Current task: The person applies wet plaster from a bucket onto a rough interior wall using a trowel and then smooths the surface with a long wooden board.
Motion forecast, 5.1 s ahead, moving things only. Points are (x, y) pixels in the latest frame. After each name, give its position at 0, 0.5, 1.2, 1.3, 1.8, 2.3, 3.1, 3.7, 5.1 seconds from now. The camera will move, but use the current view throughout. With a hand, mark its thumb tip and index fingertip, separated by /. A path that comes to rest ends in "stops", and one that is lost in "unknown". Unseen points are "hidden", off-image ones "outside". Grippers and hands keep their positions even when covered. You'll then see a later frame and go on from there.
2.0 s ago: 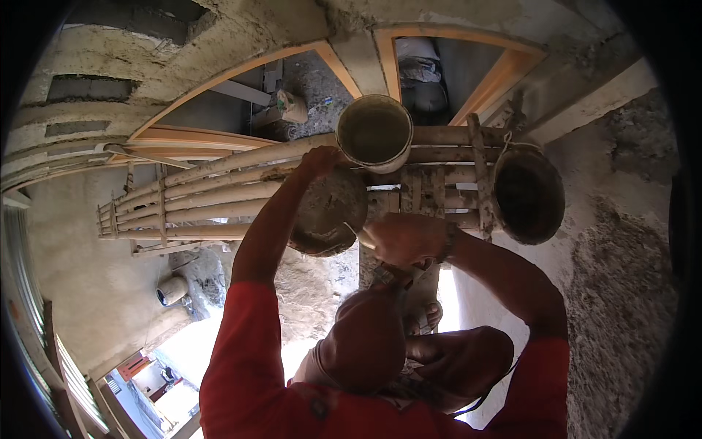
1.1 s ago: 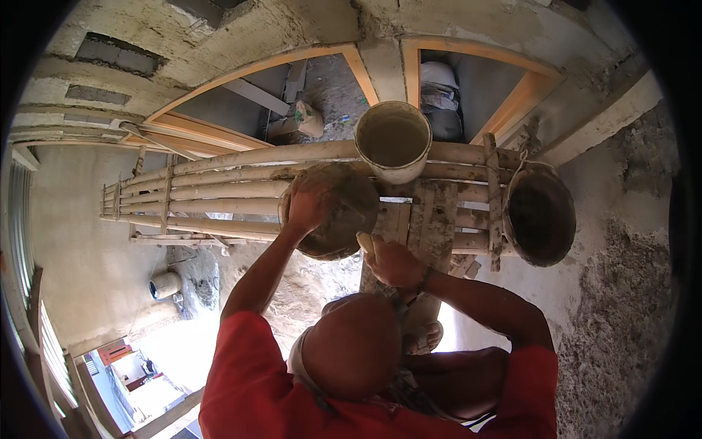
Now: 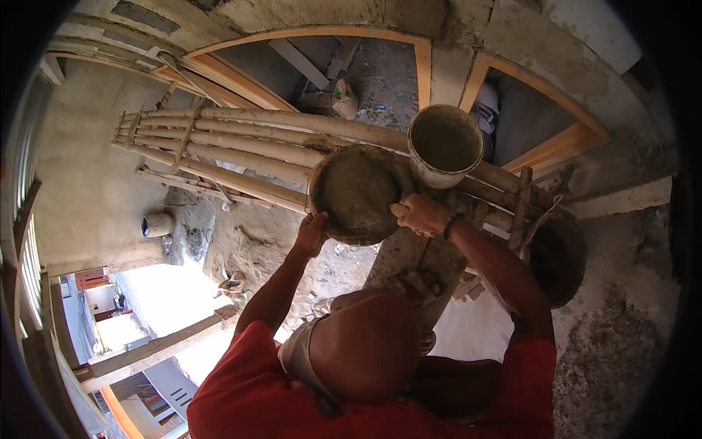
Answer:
steel trowel with wooden handle: (388, 204) (381, 212) (373, 215) (373, 216) (432, 220) (560, 286) (409, 185) (381, 203) (542, 270)
left hand: (324, 213)/(330, 206) (319, 208)/(332, 204) (316, 207)/(334, 202) (316, 207)/(334, 202) (297, 203)/(283, 196) (401, 164)/(388, 149) (320, 222)/(304, 212) (332, 229)/(324, 217) (412, 143)/(395, 112)
right hand: (401, 221)/(405, 220) (393, 233)/(389, 222) (388, 241)/(386, 232) (388, 242)/(386, 233) (451, 267)/(450, 240) (545, 321)/(563, 299) (436, 211)/(433, 198) (392, 213)/(396, 213) (537, 313)/(546, 293)

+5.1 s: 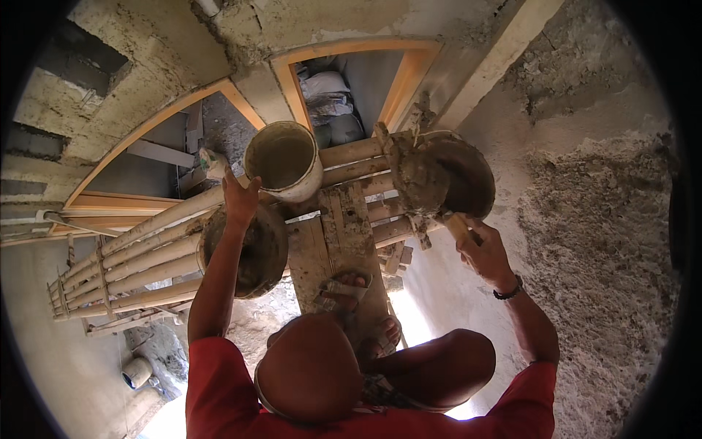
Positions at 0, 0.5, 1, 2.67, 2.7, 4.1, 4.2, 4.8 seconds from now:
steel trowel with wooden handle: (437, 203) (484, 188) (448, 199) (489, 295) (489, 296) (466, 177) (456, 180) (494, 201)
white plastic bucket: (283, 160) (273, 163) (281, 161) (424, 142) (425, 142) (310, 141) (311, 139) (378, 143)
left hand: (257, 180)/(230, 164) (252, 192)/(241, 172) (260, 175)/(263, 169) (429, 115)/(422, 116) (429, 115)/(422, 116) (277, 150)/(281, 142) (277, 147)/(282, 138) (342, 125)/(353, 110)
right hand: (458, 241)/(457, 218) (490, 233)/(499, 210) (457, 244)/(464, 225) (471, 332)/(482, 321) (471, 332)/(482, 321) (483, 198)/(486, 200) (471, 196)/(473, 199) (512, 234)/(512, 219)

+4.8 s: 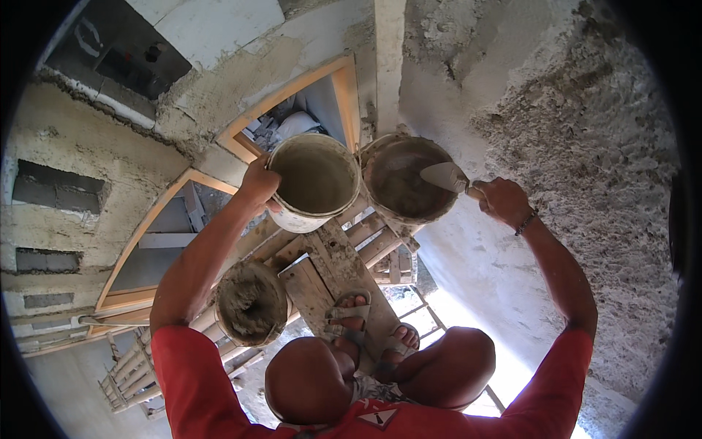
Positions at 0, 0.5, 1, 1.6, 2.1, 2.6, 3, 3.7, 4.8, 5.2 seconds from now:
steel trowel with wooden handle: (452, 180) (463, 194) (457, 183) (426, 160) (421, 167) (422, 181) (418, 181) (424, 200) (424, 189) (423, 165)
white plastic bucket: (313, 181) (353, 179) (357, 180) (351, 180) (355, 180) (297, 179) (284, 187) (274, 202) (267, 209) (267, 209)
left hand: (277, 179)/(285, 161) (331, 155)/(335, 144) (351, 163)/(348, 163) (341, 161)/(336, 161) (339, 159)/(338, 151) (269, 190)/(272, 183) (264, 205)/(261, 198) (256, 219)/(254, 213) (398, 211)/(387, 210) (406, 210)/(402, 205)
right hand: (483, 203)/(478, 189) (489, 221)/(487, 207) (481, 203)/(479, 196) (437, 163)/(442, 167) (436, 171)/(439, 175) (448, 188)/(448, 186) (434, 184)/(438, 187) (439, 205)/(439, 205) (441, 191)/(441, 192) (432, 158)/(431, 158)

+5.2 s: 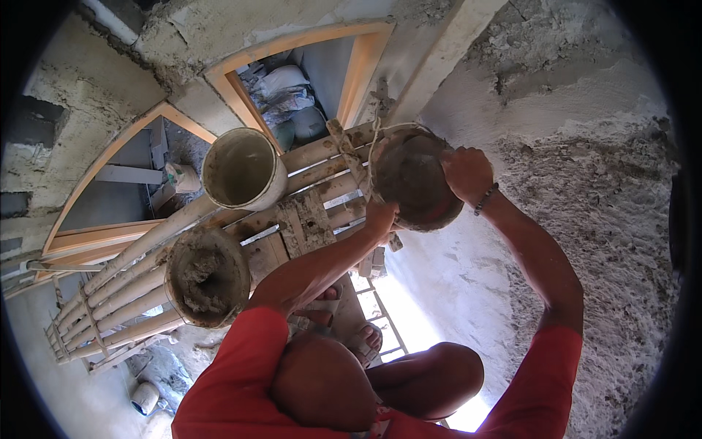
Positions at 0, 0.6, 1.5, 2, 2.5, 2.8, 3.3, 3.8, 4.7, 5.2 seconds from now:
steel trowel with wooden handle: (437, 167) (439, 206) (432, 191) (433, 205) (427, 185) (428, 196) (448, 184) (437, 216) (439, 211) (496, 192)
dark bucket with rope handle: (417, 179) (424, 190) stops
left hand: (399, 206)/(395, 198) (398, 213)/(396, 195) (398, 211)/(401, 200) (398, 206)/(396, 194) (396, 211)/(396, 198) (394, 206)/(391, 195) (399, 205)/(401, 201) (402, 208)/(400, 191) (400, 202)/(398, 204) (392, 215)/(392, 214)
right hand: (449, 163)/(447, 163) (451, 214)/(456, 217) (449, 208)/(445, 199) (443, 219)/(444, 213) (441, 192)/(444, 195) (436, 213)/(439, 212) (459, 182)/(462, 184) (437, 225)/(440, 227) (444, 221)/(448, 221) (500, 239)/(510, 220)

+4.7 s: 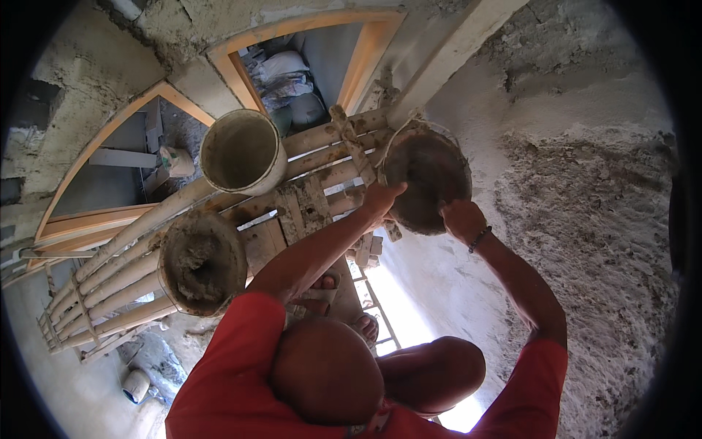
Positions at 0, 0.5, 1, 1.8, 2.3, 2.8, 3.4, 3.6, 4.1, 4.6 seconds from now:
steel trowel with wooden handle: (439, 202) (498, 185) (484, 171) (374, 148) (376, 162) (389, 174) (499, 158) (455, 179) (420, 178) (406, 212)
dark bucket with rope handle: (426, 179) (427, 182) (275, 214) (135, 305) (138, 304) (134, 297) (273, 210) (366, 188) (408, 183) (403, 190)
left hand: (400, 191)/(397, 193) (392, 204)/(392, 203) (249, 283)/(244, 261) (140, 353)/(120, 336) (137, 349)/(117, 330) (128, 341)/(118, 329) (224, 279)/(214, 244) (313, 225)/(308, 192) (375, 201)/(374, 175) (371, 213)/(371, 191)
right hand: (444, 212)/(447, 212) (500, 232)/(511, 214) (487, 231)/(495, 205) (407, 192)/(403, 173) (406, 207)/(406, 182) (416, 218)/(415, 202) (517, 235)/(526, 200) (493, 229)/(491, 208) (432, 189)/(432, 190) (414, 217)/(427, 225)

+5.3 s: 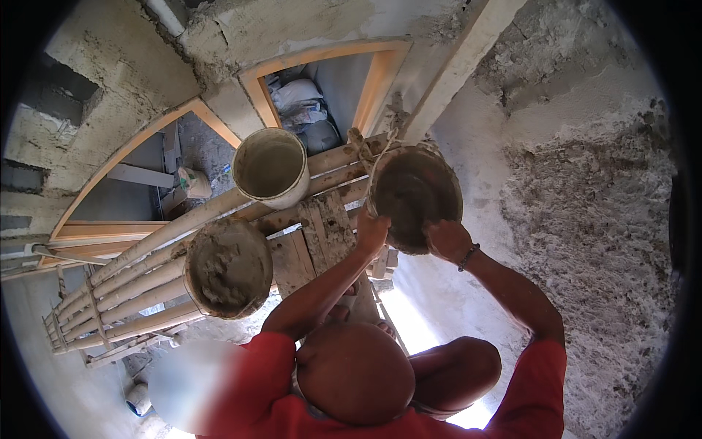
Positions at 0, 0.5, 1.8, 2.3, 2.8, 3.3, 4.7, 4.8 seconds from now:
steel trowel with wooden handle: (421, 222) (440, 186) (425, 223) (442, 200) (442, 223) (442, 204) (408, 235) (412, 237)
dark bucket with rope handle: (415, 198) (422, 201) (420, 200) (421, 199) (423, 202) (432, 205) (414, 220) (418, 220)
right hand: (431, 235)/(434, 234) (450, 192)/(452, 185) (449, 238)/(448, 232) (457, 202)/(457, 199) (448, 227)/(453, 225) (449, 214)/(451, 213) (417, 250)/(420, 251) (413, 254)/(417, 253)

